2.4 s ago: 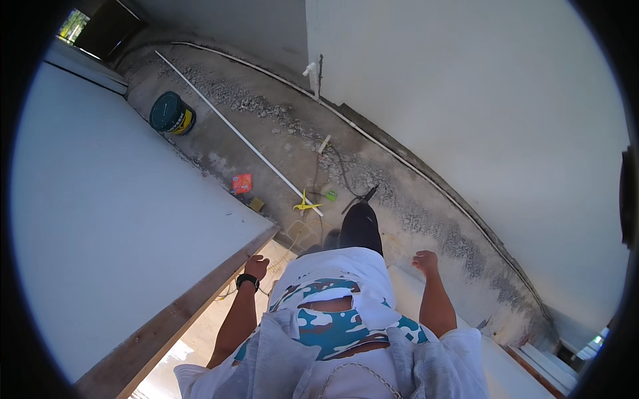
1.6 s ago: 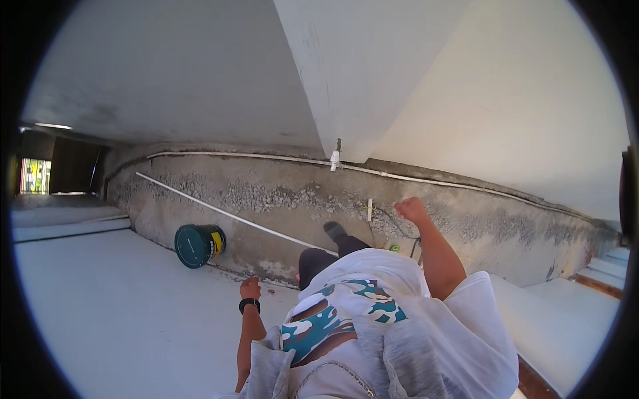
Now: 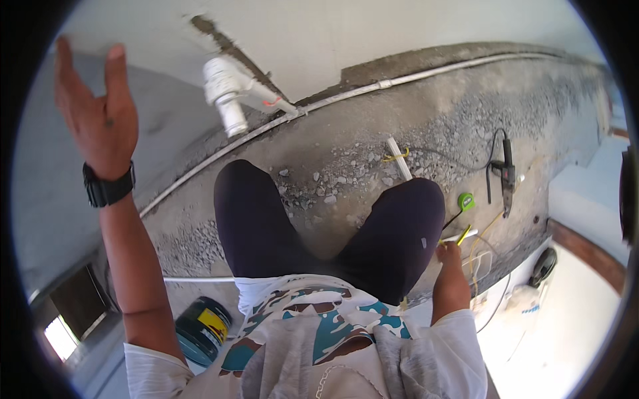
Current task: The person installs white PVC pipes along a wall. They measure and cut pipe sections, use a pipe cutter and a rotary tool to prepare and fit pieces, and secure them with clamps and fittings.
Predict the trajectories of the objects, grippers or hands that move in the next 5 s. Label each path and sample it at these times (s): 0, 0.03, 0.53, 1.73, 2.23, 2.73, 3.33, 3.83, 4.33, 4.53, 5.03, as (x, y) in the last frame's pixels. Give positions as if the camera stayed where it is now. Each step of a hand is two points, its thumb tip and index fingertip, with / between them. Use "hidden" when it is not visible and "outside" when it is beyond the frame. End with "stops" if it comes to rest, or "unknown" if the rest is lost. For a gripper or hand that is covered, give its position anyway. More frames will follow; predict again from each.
yellow pipe cutter: (461, 236) (460, 236) (496, 190) (314, 160) (300, 173) (315, 171) (314, 135) (307, 130) stops
white PVC pipe with riser and faucet: (262, 95) (262, 95) (262, 95) (267, 95) (273, 105) (253, 88) (243, 70) (242, 65) stops
left hand: (122, 47)/(71, 41) (121, 47)/(71, 39) (181, 148)/(174, 123) (276, 101)/(269, 79) (277, 100)/(283, 86) (257, 77)/(276, 85) (251, 68)/(277, 78) (254, 65)/(277, 74) (254, 66)/(279, 72) (255, 66)/(279, 73) (256, 68)/(283, 68)
right hand: (448, 239)/(446, 240) (448, 241)/(447, 242) (483, 189)/(479, 174) (318, 164)/(326, 160) (302, 182)/(312, 181) (318, 178)/(325, 173) (321, 144)/(327, 137) (317, 139)/(319, 135) (319, 140)/(322, 133) stops

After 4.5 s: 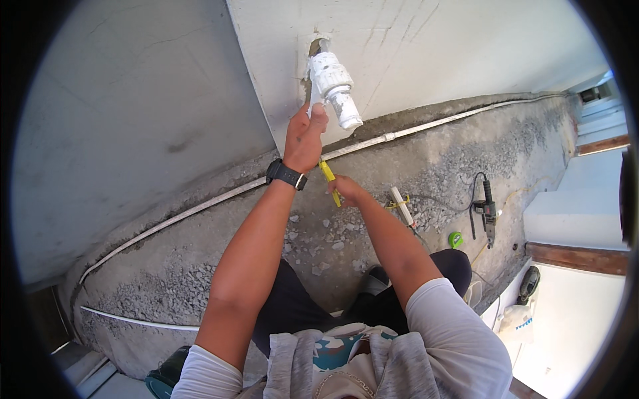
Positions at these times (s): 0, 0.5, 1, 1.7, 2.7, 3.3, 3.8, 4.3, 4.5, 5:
yellow pipe cutter: (329, 177) (330, 174) (330, 174) (329, 175) (329, 171) (329, 170) (330, 176) (330, 173) (337, 179) (380, 162)
white PVC pipe with riser and faucet: (316, 100) (318, 99) (321, 97) (316, 92) (309, 100) (315, 96) (311, 86) (311, 99) (312, 99) (319, 133)
left hand: (319, 103)/(327, 116) (320, 106)/(329, 112) (323, 106)/(327, 107) (314, 98)/(324, 112) (312, 107)/(318, 106) (313, 104)/(318, 104) (311, 93)/(320, 110) (313, 108)/(322, 109) (317, 111)/(322, 116) (321, 133)/(328, 145)
right hand: (328, 189)/(328, 183) (327, 185)/(329, 186) (324, 188)/(329, 189) (323, 190)/(330, 195) (319, 177)/(327, 191) (319, 178)/(330, 193) (325, 192)/(338, 196) (329, 180)/(332, 186) (341, 187)/(346, 192) (387, 176)/(397, 181)

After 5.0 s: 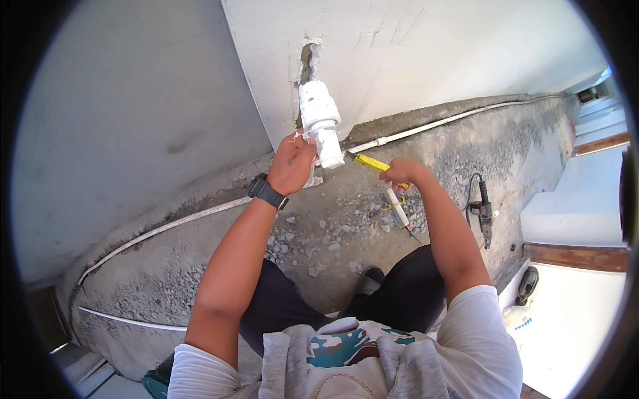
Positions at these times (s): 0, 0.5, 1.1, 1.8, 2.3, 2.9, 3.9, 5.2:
yellow pipe cutter: (374, 164) (361, 159) (370, 157) (371, 161) (352, 168) (359, 157) (271, 127) (344, 130)
white PVC pipe with riser and faucet: (313, 135) (322, 132) (343, 129) (320, 149) (308, 139) (343, 136) (309, 144) (375, 176)
left hand: (315, 134)/(321, 146) (329, 139)/(333, 147) (354, 142)/(343, 142) (333, 171)/(322, 139) (327, 150)/(324, 151) (350, 147)/(341, 146) (172, 225)/(182, 229) (139, 280)/(147, 271)
right hand: (382, 178)/(392, 182) (367, 172)/(380, 173) (378, 166)/(387, 167) (369, 173)/(384, 175) (361, 179)/(378, 179) (354, 178)/(356, 161) (279, 170)/(302, 168) (351, 182)/(357, 175)

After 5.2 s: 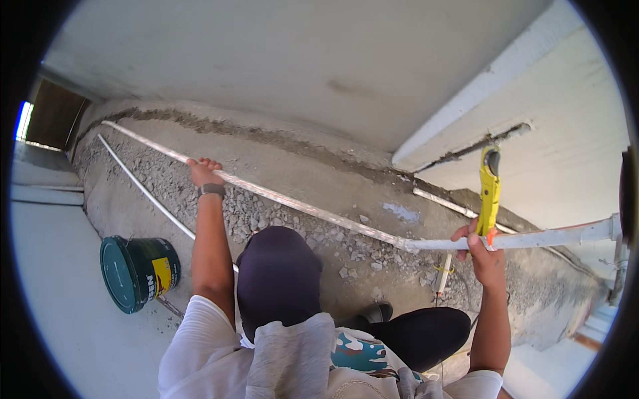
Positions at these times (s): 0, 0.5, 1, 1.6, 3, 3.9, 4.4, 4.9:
yellow pipe cutter: (489, 195) (391, 163) (348, 128) (358, 149) (317, 222) (358, 220) (356, 217) (373, 213)
white PVC pipe with riser and faucet: (479, 242) (372, 200) (324, 166) (319, 172) (292, 167) (258, 159) stops
left hand: (185, 159)/(201, 158) (140, 148)/(151, 149) (104, 127)/(115, 124) (95, 112)/(108, 111) (73, 77)/(87, 77) (89, 47)/(100, 51) (95, 47)/(106, 50) (95, 58)/(79, 82)
right hand: (469, 235)/(470, 232) (365, 195)/(374, 196) (317, 154)/(326, 153) (322, 164)/(325, 165) (308, 238)/(318, 246) (358, 257)/(373, 254) (358, 255)/(371, 250) (370, 247)/(384, 242)

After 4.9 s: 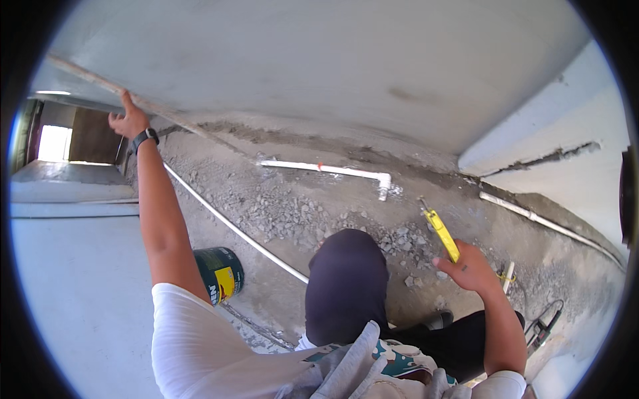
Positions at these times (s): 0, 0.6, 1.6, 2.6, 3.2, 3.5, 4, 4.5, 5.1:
yellow pipe cutter: (441, 231) (465, 250) (472, 353) (473, 366) hidden hidden hidden hidden hidden
white PVC pipe with riser and faucet: (316, 167) (289, 165) stops
left hand: (125, 90)/(114, 114) (444, 184)/(444, 173) (478, 215)/(469, 212) (476, 220)/(465, 213) (471, 236)/(472, 215) (464, 260)/(467, 240) (462, 234)/(458, 213) (457, 235)/(452, 214) (447, 232)/(442, 209)
right hand: (437, 264)/(450, 256) (464, 272)/(467, 260) (462, 348)/(453, 344) (504, 326)/(502, 326) (502, 209)/(508, 207) (501, 207)/(507, 206) (508, 204)/(514, 210) (507, 208)/(515, 215) (507, 208)/(515, 215)

